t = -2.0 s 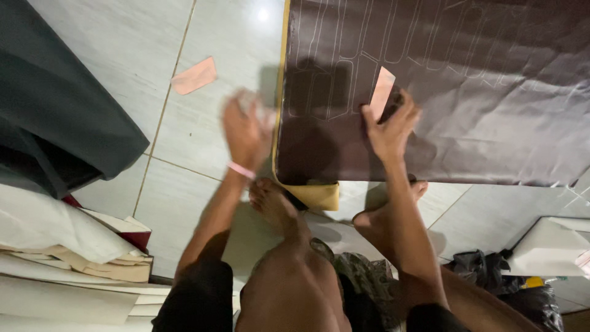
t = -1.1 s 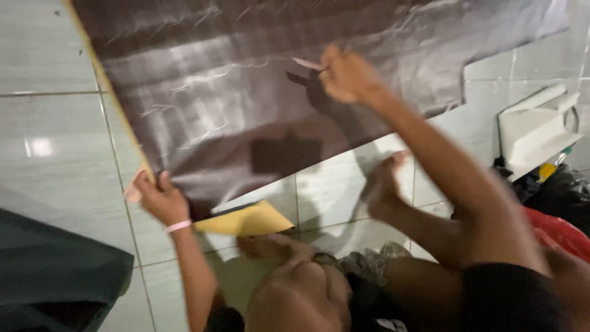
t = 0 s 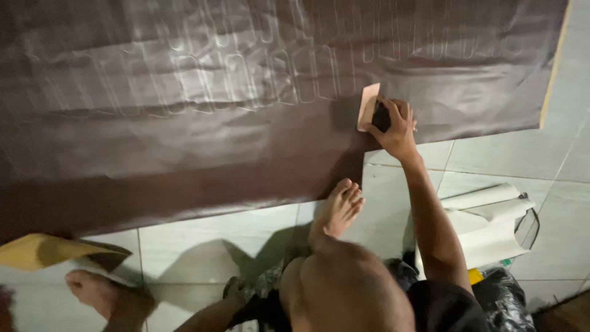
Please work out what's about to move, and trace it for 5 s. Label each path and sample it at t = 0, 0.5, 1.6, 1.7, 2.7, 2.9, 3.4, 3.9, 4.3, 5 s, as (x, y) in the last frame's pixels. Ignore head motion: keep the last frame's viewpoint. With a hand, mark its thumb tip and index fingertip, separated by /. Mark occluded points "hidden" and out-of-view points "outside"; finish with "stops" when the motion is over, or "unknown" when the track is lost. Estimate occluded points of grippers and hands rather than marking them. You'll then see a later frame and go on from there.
long pink pattern template: (368, 106) (373, 105) (368, 108) (368, 108) (368, 108) (368, 108) (368, 108) (286, 132) (381, 131) (384, 120)
short pink pattern template: (107, 172) (200, 140) (344, 149) (344, 150) (361, 144) (403, 138) (324, 141) (428, 155) (404, 155) (373, 158)
large brown leather sheet: (240, 83) (240, 83) (240, 83) (240, 83) (240, 83) (259, 116) (214, 105) (257, 124) stops
thin marking pen: hidden (418, 122) (420, 157) (421, 158) hidden hidden hidden hidden hidden hidden
left hand: (284, 182)/(277, 174) (290, 156)/(285, 144) (359, 164)/(357, 143) (358, 162)/(357, 143) (328, 141)/(319, 122) (263, 119)/(242, 100) (158, 101)/(142, 85) (286, 135)/(274, 128) (368, 150)/(360, 121) (379, 149)/(383, 121)
right hand: (366, 129)/(379, 100) (360, 134)/(374, 102) (378, 153)/(386, 137) (379, 153)/(387, 137) (375, 160)/(381, 151) (411, 156)/(420, 142) (344, 162)/(349, 143) (426, 165)/(437, 155) (418, 164)/(419, 158) (396, 166)/(398, 160)

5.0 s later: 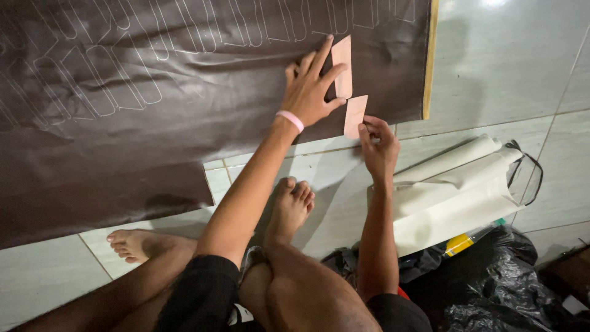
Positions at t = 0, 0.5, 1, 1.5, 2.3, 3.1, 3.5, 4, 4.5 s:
long pink pattern template: (342, 67) (250, 69) (247, 85) stops
short pink pattern template: (355, 116) (348, 74) (342, 71) (344, 69) (338, 70) (349, 116) (339, 124) (394, 121) (343, 79)
left hand: (341, 106)/(343, 69) (263, 101)/(238, 67) (320, 121)/(325, 101) (325, 120)/(334, 103) (321, 120)/(335, 101) (319, 121)/(331, 102) (317, 122)/(332, 105) (288, 127)/(295, 116) (290, 178)/(300, 172)
right hand: (363, 125)/(367, 117) (357, 84)/(362, 77) (342, 99)/(354, 75) (341, 99)/(354, 74) (354, 86)/(350, 74) (349, 124)/(361, 113) (342, 132)/(350, 119) (404, 117)/(418, 105) unknown

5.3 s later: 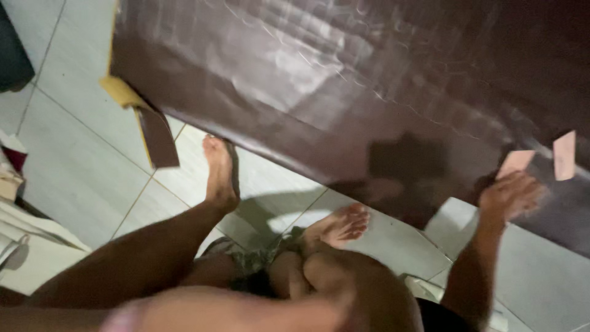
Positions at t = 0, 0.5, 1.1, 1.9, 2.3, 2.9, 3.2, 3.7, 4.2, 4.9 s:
long pink pattern template: (564, 156) (564, 156) (534, 117) (322, 71) (316, 64) (310, 51) (310, 53) (309, 51) (316, 63) (318, 57)
short pink pattern template: (514, 165) outside stops
thin marking pen: hidden hidden hidden hidden (296, 19) (301, 13) (302, 16) (298, 15) outside outside
left hand: (306, 257)/(313, 228) (242, 108)/(250, 87) (236, 79)/(238, 67) (249, 19)/outside outside outside outside outside (267, 34)/(277, 14) (262, 13)/outside
right hand: (511, 175)/(533, 170) (527, 126)/(556, 122) (513, 86)/(521, 78) (251, 35)/(264, 7) (253, 16)/outside (253, 10)/outside (255, 11)/outside (271, 1)/outside outside outside

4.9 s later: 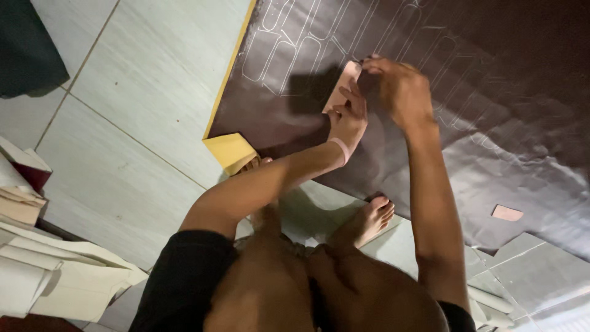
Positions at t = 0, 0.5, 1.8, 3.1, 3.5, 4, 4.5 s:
long pink pattern template: (342, 87) (339, 83) (360, 94) stops
thin marking pen: (364, 64) (332, 125) hidden (350, 115) (380, 71) (374, 95) (353, 129)
left hand: (337, 108)/(350, 89) (339, 85)/(337, 84) (338, 107)/(353, 93) (344, 116)/(362, 101) (347, 112)/(362, 96) (356, 97)/(362, 89) (344, 106)/(362, 88)
right hand: (378, 76)/(368, 69) (344, 136)/(335, 129) (349, 127)/(370, 101) (366, 123)/(359, 115) (397, 81)/(386, 72) (394, 117)/(384, 96) (368, 142)/(359, 127)

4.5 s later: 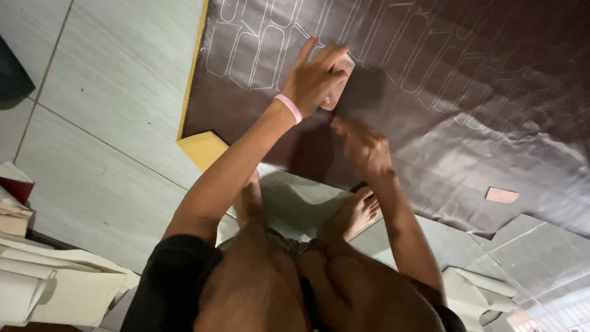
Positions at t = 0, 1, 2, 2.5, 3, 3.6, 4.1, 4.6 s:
long pink pattern template: (338, 82) (330, 67) (342, 94) (344, 90) (344, 88) (345, 86) stops
thin marking pen: (336, 120) (379, 114) hidden hidden hidden (370, 71) (384, 85) (350, 130)
left hand: (326, 97)/(342, 77) (334, 54)/(348, 15) (323, 104)/(336, 95) (328, 116)/(338, 95) (333, 110)/(350, 95) (340, 109)/(354, 91) (344, 99)/(349, 91) (338, 102)/(348, 94)
right hand: (353, 131)/(342, 117) (393, 125)/(386, 124) (337, 126)/(357, 97) (338, 122)/(358, 94) (371, 102)/(366, 89) (382, 86)/(371, 74) (392, 100)/(388, 91) (362, 147)/(351, 135)

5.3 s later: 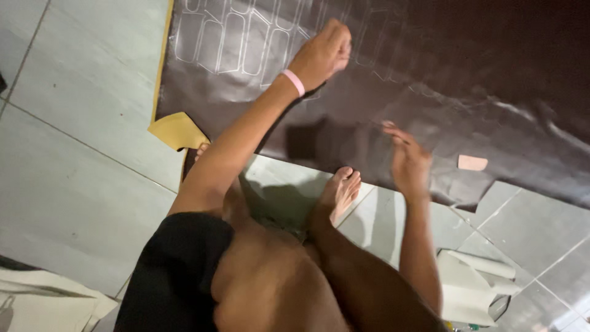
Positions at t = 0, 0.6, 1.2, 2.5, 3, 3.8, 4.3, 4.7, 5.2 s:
long pink pattern template: (334, 103) (334, 126) (334, 126) (308, 128) (306, 127) (309, 121) (314, 121) stops
thin marking pen: hidden hidden hidden hidden hidden (328, 122) (319, 123) (312, 124) (314, 167)
left hand: (340, 68)/(340, 58) (247, 116)/(242, 107) (214, 234)/(214, 219) (263, 158)/(263, 147) (286, 153)/(293, 139) (316, 149)/(315, 129) (309, 151)/(323, 134) (315, 150)/(315, 134) (299, 142)/(303, 134)
right hand: (396, 136)/(391, 131) (538, 261)/(527, 259) (373, 213)/(375, 198) (299, 172)/(309, 148) (298, 164)/(310, 142) (342, 136)/(341, 124) (313, 147)/(304, 145) (325, 130)/(317, 124) (328, 176)/(314, 165)

